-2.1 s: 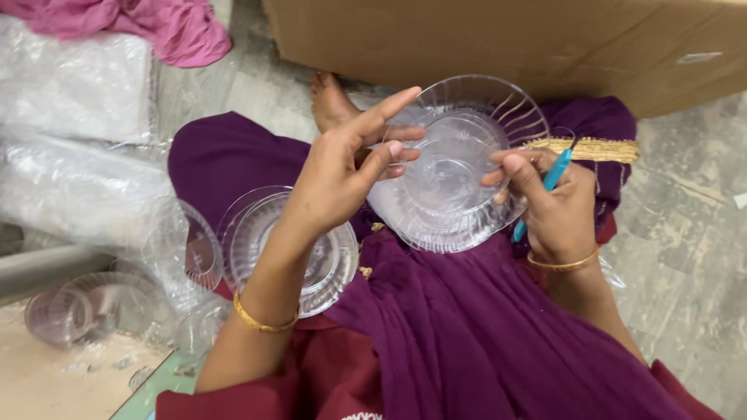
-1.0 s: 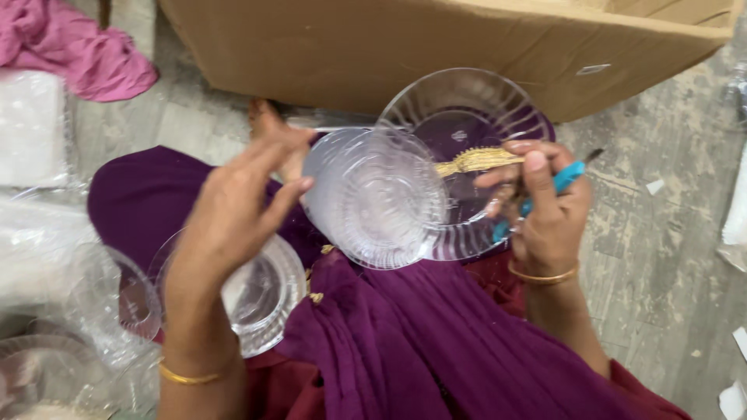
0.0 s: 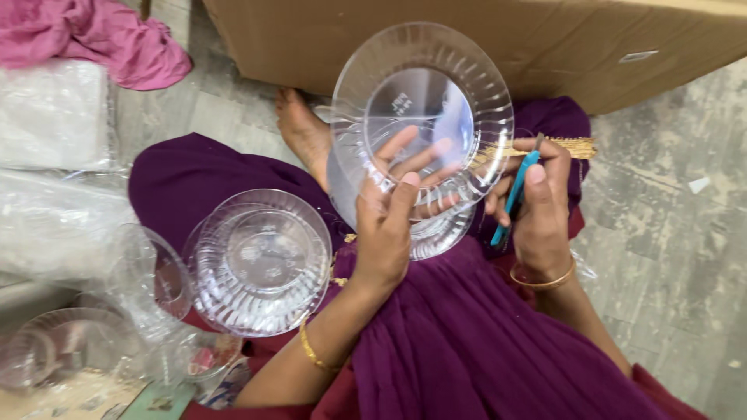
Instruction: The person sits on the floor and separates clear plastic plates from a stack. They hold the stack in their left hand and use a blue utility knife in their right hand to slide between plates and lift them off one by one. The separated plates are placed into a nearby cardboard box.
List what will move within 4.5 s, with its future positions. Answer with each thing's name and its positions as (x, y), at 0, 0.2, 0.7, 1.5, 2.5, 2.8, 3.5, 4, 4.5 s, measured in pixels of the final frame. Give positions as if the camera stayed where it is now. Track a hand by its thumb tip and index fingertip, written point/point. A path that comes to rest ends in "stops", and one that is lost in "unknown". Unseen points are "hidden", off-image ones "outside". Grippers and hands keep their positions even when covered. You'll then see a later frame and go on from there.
blue utility knife: (521, 182) (542, 175) (558, 170) (517, 184) (504, 175) (492, 176) (447, 194) (505, 174) (505, 171)
clear plastic plate: (423, 120) (440, 121) (466, 127) (438, 110) (428, 109) (419, 108) (401, 100) (415, 112) (422, 111)
left hand: (411, 171)/(411, 132) (423, 177)/(424, 135) (438, 181)/(443, 138) (421, 167)/(419, 125) (410, 165)/(404, 121) (407, 162)/(398, 119) (394, 157)/(391, 121) (411, 169)/(390, 115) (416, 171)/(397, 116)
right hand: (536, 171)/(524, 153) (535, 178)/(536, 163) (492, 236)/(530, 155) (480, 222)/(502, 181) (449, 209)/(492, 159) (443, 199)/(480, 155) (421, 195)/(443, 176) (447, 202)/(489, 180) (452, 207)/(485, 162)

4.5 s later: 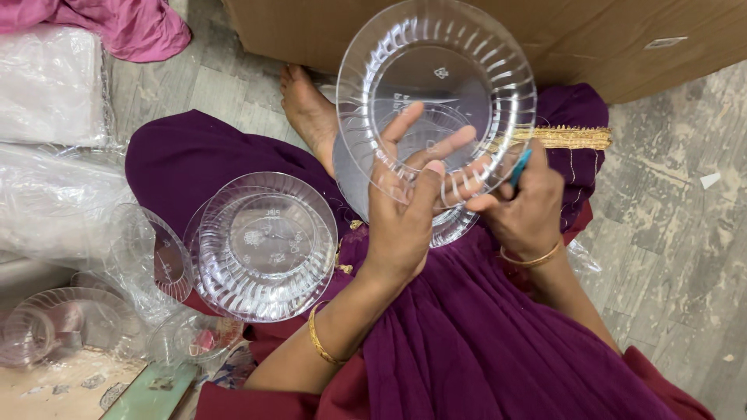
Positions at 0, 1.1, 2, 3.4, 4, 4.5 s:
blue utility knife: (521, 166) (509, 182) (471, 177) (571, 165) (543, 182) (553, 172)
clear plastic plate: (435, 103) (430, 180) hidden hidden hidden hidden
clear plastic plate: (264, 245) (266, 247) (371, 197) (445, 151) (446, 111) (470, 120)
left hand: (433, 164)/(414, 107) (257, 200)/(251, 173) (258, 180)/(254, 167) (352, 142)/(339, 113) (426, 164)/(426, 121) (443, 168)/(448, 128)
right hand: (466, 201)/(498, 156) (496, 186)/(497, 166) (431, 173)/(420, 168) (533, 143)/(512, 144) (495, 219)/(522, 180) (499, 231)/(528, 166)

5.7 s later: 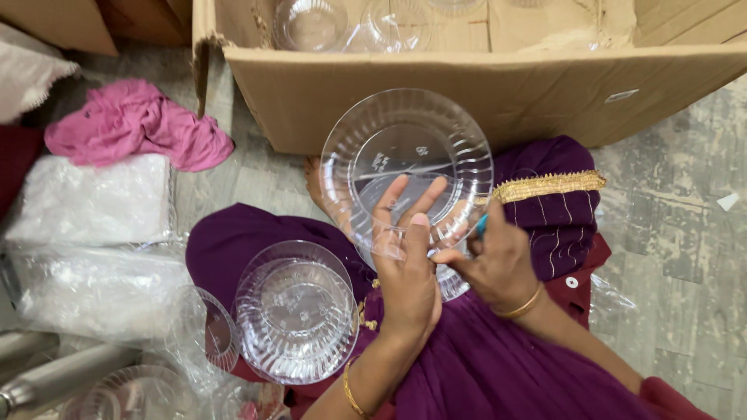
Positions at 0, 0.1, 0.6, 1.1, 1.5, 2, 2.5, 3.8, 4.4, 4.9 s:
blue utility knife: (481, 225) (464, 235) (493, 204) (459, 227) (459, 225) (459, 223) (529, 204) (507, 225) (541, 225) (529, 226)
clear plastic plate: (406, 175) (400, 170) (397, 170) (395, 175) (390, 176) (389, 173) (472, 163) (439, 163) (460, 171) (431, 170)
left hand: (419, 217)/(406, 180) (415, 213)/(400, 176) (401, 213)/(395, 176) (405, 220)/(404, 187) (404, 218)/(403, 187) (402, 216)/(399, 185) (424, 266)/(418, 212) (408, 213)/(352, 172) (477, 249)/(421, 161) (424, 210)/(408, 169)
right hand: (435, 258)/(467, 215) (429, 251)/(456, 220) (448, 250)/(484, 215) (425, 251)/(450, 209) (421, 254)/(446, 213) (419, 245)/(451, 218) (503, 190)/(500, 183) (482, 202)/(468, 196) (510, 203)/(503, 205) (495, 238)/(508, 222)

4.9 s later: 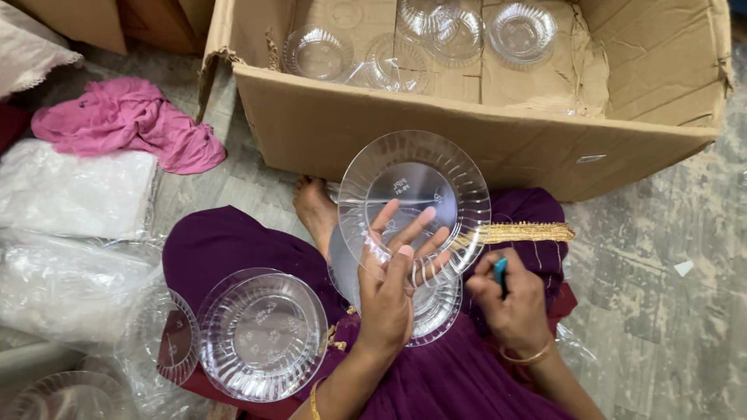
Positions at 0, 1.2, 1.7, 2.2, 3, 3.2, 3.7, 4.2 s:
blue utility knife: (500, 272) (454, 258) (516, 233) (530, 243) (545, 266) (516, 266) (445, 267) (513, 248)
clear plastic plate: (414, 208) (390, 204) (430, 206) (444, 212) (461, 227) (428, 269) (398, 277) hidden
clear plastic plate: hidden hidden hidden (258, 337) (270, 330) (269, 300) (311, 297) (423, 229)
left hand: (404, 244)/(393, 204) (395, 240)/(383, 206) (418, 244)/(404, 202) (392, 231)/(365, 187) (271, 273)/(260, 253) (237, 256)/(240, 248) (285, 232)/(283, 234) (198, 256)/(197, 260)
right hand: (467, 279)/(481, 265) (433, 267)/(445, 248) (496, 219)/(500, 193) (502, 225)/(522, 181) (524, 239)/(538, 200) (490, 266)/(492, 226) (412, 279)/(410, 245) (483, 227)/(480, 218)

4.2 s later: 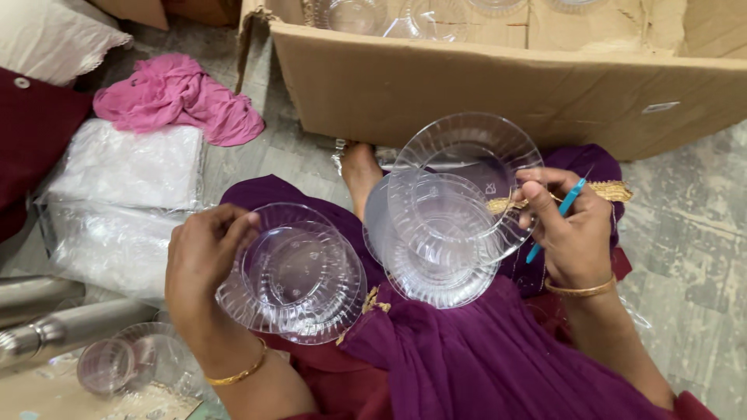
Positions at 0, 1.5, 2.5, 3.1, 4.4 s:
blue utility knife: (564, 208) (527, 210) (513, 203) (554, 199) (585, 181)
clear plastic plate: (466, 190) (457, 242) hidden hidden hidden
clear plastic plate: (284, 268) (320, 271) (408, 177) (439, 154) (479, 173)
left hand: (250, 222)/(248, 226) (275, 227)/(280, 218) (293, 181)/(312, 162) (430, 203)/(427, 160) (452, 213)/(464, 176)
right hand: (530, 187)/(527, 178) (498, 211)/(505, 194) (477, 187)/(473, 170) (562, 187)/(548, 161) (539, 261)/(567, 191)

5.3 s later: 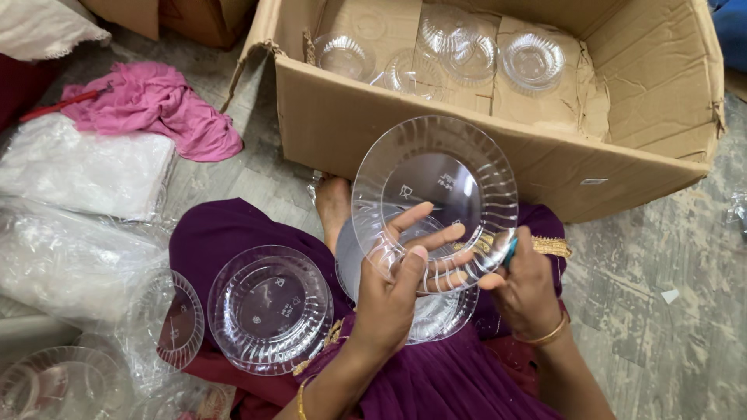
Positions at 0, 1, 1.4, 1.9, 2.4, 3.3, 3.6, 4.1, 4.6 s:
blue utility knife: (510, 251) (495, 245) (486, 248) (470, 250) (466, 248) (480, 247) (475, 249) (437, 266) (493, 238)
clear plastic plate: (434, 204) (425, 202) (417, 201) (407, 197) (404, 187) (415, 202) (411, 200) (385, 204) (416, 207)
left hand: (418, 245)/(424, 208) (419, 240)/(417, 206) (412, 238)/(409, 204) (409, 235)/(402, 202) (388, 219)/(406, 197) (401, 231)/(414, 210) (401, 231)/(411, 210) (388, 237)/(394, 212) (400, 237)/(416, 216)
right hand: (484, 285)/(494, 248) (451, 285)/(479, 245) (448, 272)/(469, 241) (429, 270)/(460, 248) (442, 254)/(459, 249) (434, 272)/(468, 251) (438, 269)/(464, 252) (420, 272)/(428, 261) (444, 282)/(479, 240)

